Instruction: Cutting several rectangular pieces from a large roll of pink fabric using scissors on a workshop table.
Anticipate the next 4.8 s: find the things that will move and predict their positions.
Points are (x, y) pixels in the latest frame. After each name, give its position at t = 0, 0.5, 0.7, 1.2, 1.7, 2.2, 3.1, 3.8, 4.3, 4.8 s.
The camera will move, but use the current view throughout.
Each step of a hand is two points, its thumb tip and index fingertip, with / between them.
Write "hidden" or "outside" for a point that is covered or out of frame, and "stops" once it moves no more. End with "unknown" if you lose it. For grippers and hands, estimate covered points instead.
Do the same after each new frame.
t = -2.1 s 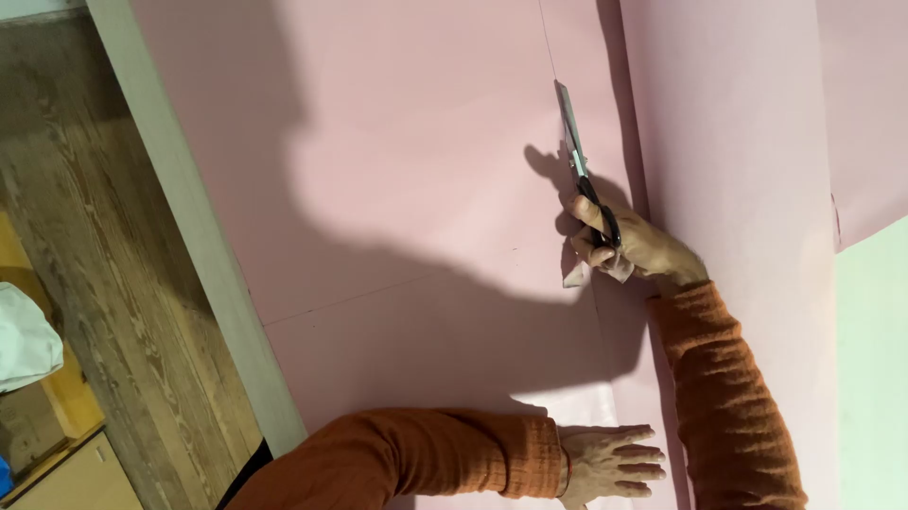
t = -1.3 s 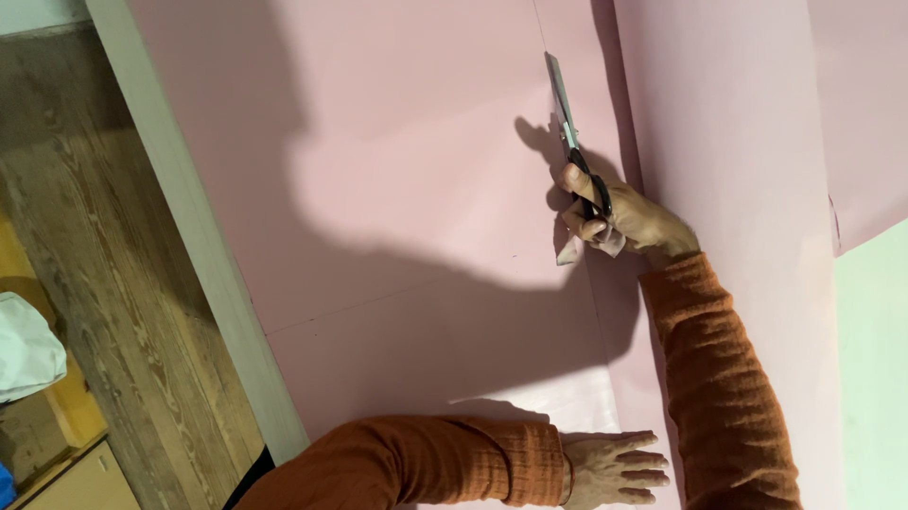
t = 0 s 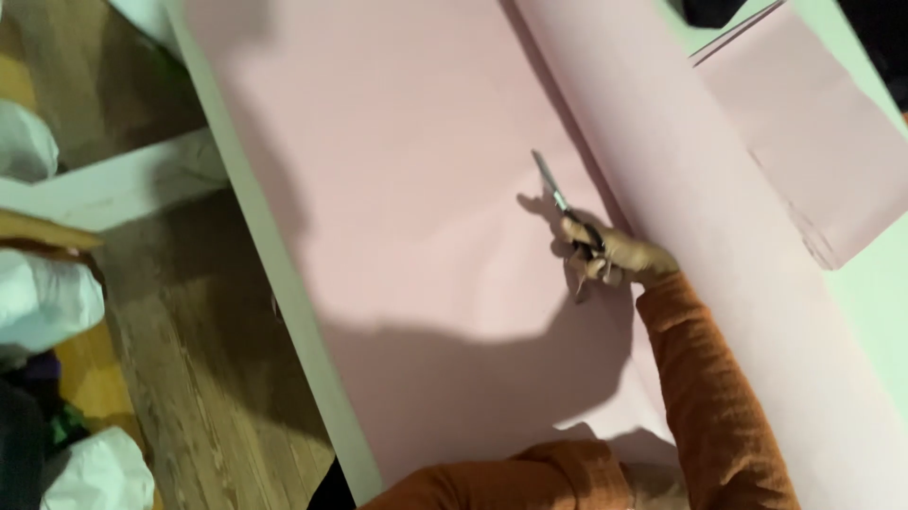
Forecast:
black-handled scissors: (566, 211) (614, 245) (619, 245) (617, 254) (611, 243) (605, 235) (612, 208) (609, 196) (610, 185) (605, 167)
left hand: outside/(689, 496) (640, 445)/(706, 411) (643, 447)/(704, 413) (641, 477)/(703, 431) (631, 470)/(693, 427) (630, 468)/(692, 426) (640, 466)/(700, 435) (645, 479)/(705, 450) stops
right hand: (552, 203)/(562, 229) (634, 255)/(603, 287) (642, 257)/(600, 277) (643, 270)/(605, 292) (636, 258)/(599, 279) (628, 253)/(597, 271) (630, 223)/(602, 246) (628, 211)/(604, 235) (628, 201)/(596, 226) (622, 184)/(605, 207)

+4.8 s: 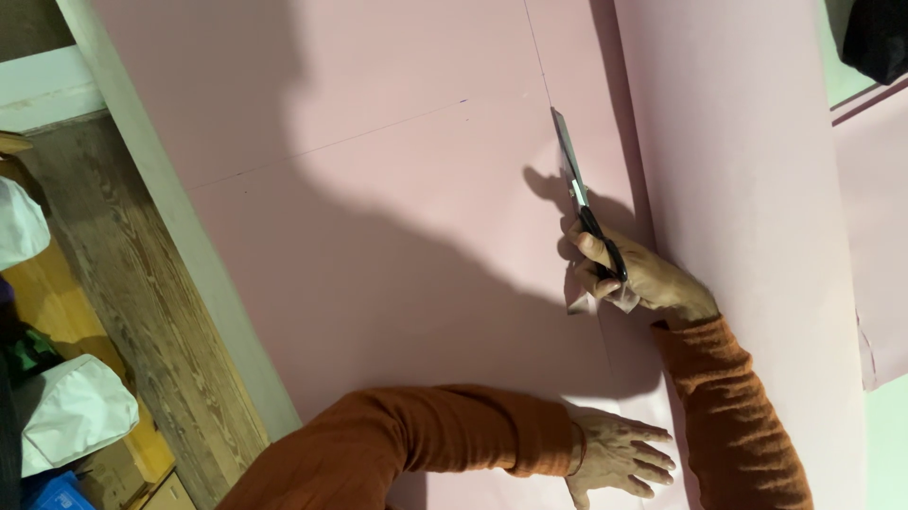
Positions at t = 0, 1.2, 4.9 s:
black-handled scissors: (582, 203) (571, 162) outside
left hand: (582, 504)/(650, 494) (603, 502)/(658, 489) unknown
right hand: (593, 237)/(577, 247) (580, 191)/(575, 215) outside/(617, 59)

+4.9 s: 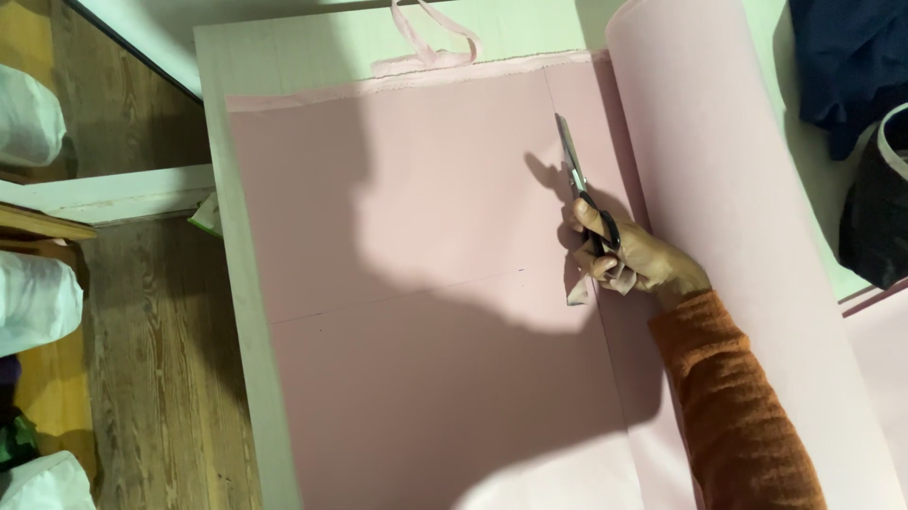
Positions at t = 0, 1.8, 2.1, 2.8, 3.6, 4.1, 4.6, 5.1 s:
black-handled scissors: (582, 188) (568, 144) (657, 263) outside outside outside outside outside
long pink fabric strip: (433, 312) (433, 312) (433, 312) (541, 401) (603, 488) outside outside outside
right hand: (581, 190)/(576, 230) (551, 145)/(573, 184) (614, 237)/(615, 265) outside outside outside outside outside/(441, 494)

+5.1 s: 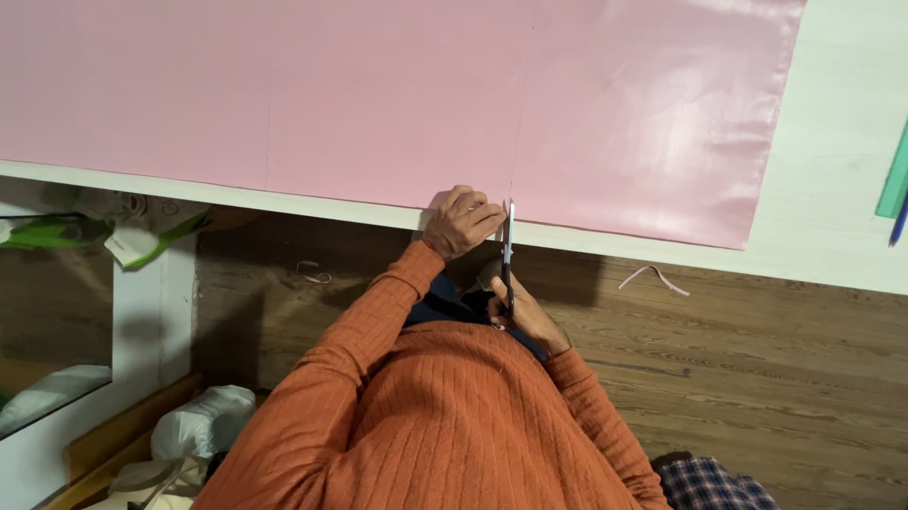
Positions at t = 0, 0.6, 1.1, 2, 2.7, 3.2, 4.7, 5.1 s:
black-handled scissors: (506, 262) (509, 260) (511, 258) (511, 256) (511, 253) (514, 251) (517, 236) (517, 230)
right hand: (494, 278)/(490, 268) (497, 276)/(489, 280) (497, 278)/(490, 275) (497, 275)/(491, 278) (500, 271)/(492, 274) (501, 270)/(493, 269) (508, 252)/(496, 254) (510, 240)/(500, 256)

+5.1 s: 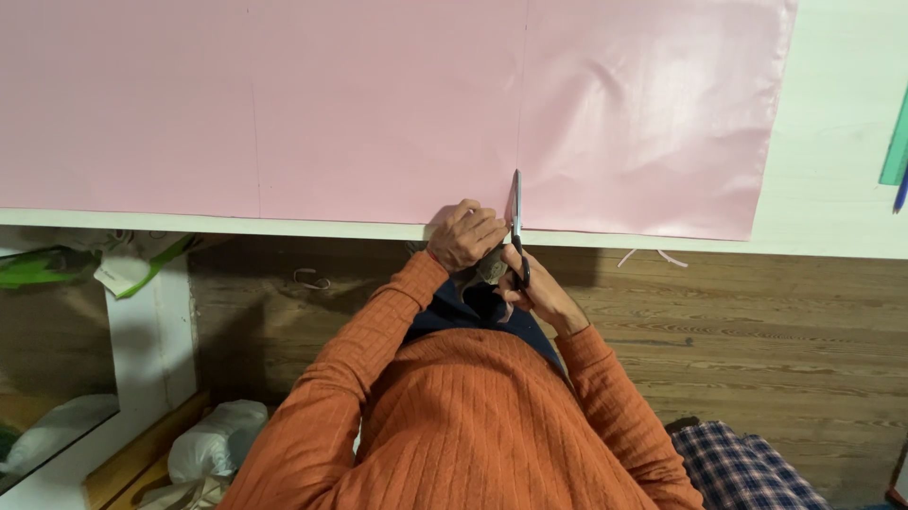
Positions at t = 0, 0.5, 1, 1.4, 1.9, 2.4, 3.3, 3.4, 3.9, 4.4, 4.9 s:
black-handled scissors: (516, 232) (515, 232) (512, 229) (509, 238) (512, 238) (513, 231) (516, 219) (516, 216) (518, 205) (519, 193) (520, 179)
left hand: (504, 231)/(501, 230) (494, 241)/(500, 230) (488, 246)/(494, 232) (488, 242)/(490, 236) (490, 238)/(490, 234) (488, 245)/(489, 242) (475, 234)/(489, 225) (484, 258)/(491, 251) (488, 256)/(493, 248) (493, 259)/(482, 262) (494, 258)/(482, 267)
right hand: (511, 243)/(502, 259) (518, 239)/(505, 265) (508, 239)/(496, 260) (503, 249)/(491, 253) (505, 249)/(491, 253) (505, 242)/(494, 245) (507, 228)/(497, 239) (508, 227)/(499, 240) (508, 214)/(502, 232) (509, 201)/(502, 219) (510, 189)/(505, 207)

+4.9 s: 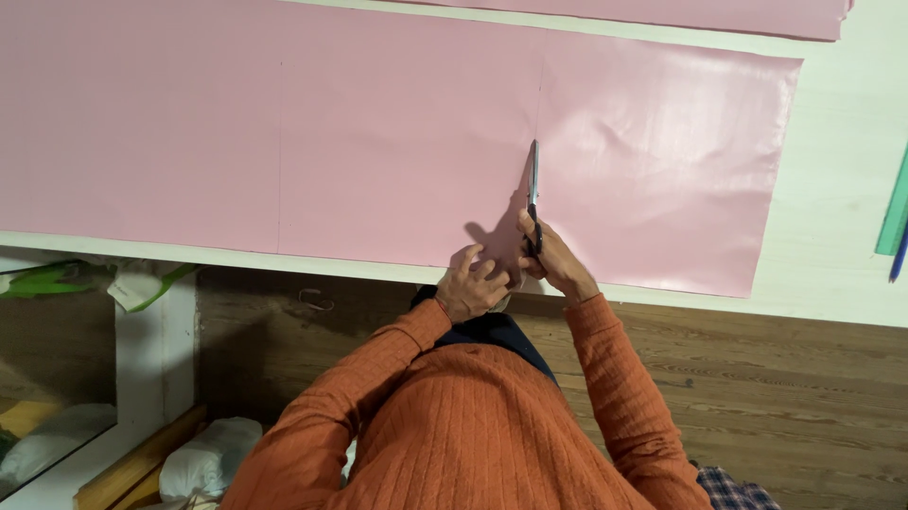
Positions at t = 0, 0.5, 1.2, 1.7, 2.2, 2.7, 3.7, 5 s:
black-handled scissors: (533, 201) (533, 190) (533, 168) (531, 155) (535, 139) (536, 130) (536, 113) (643, 165)
left hand: (504, 277)/(491, 285) (510, 282)/(507, 279) (506, 285)/(514, 275) (506, 286)/(515, 275) (504, 287)/(513, 278) (501, 287)/(514, 279) (500, 285)/(515, 277) (498, 284)/(509, 270)
right hand: (523, 211)/(516, 228) (525, 198)/(519, 217) (522, 175)/(517, 197) (521, 161)/(516, 184) (522, 143)/(521, 171) (525, 134)/(524, 164) (527, 117)/(525, 147) (588, 169)/(598, 175)

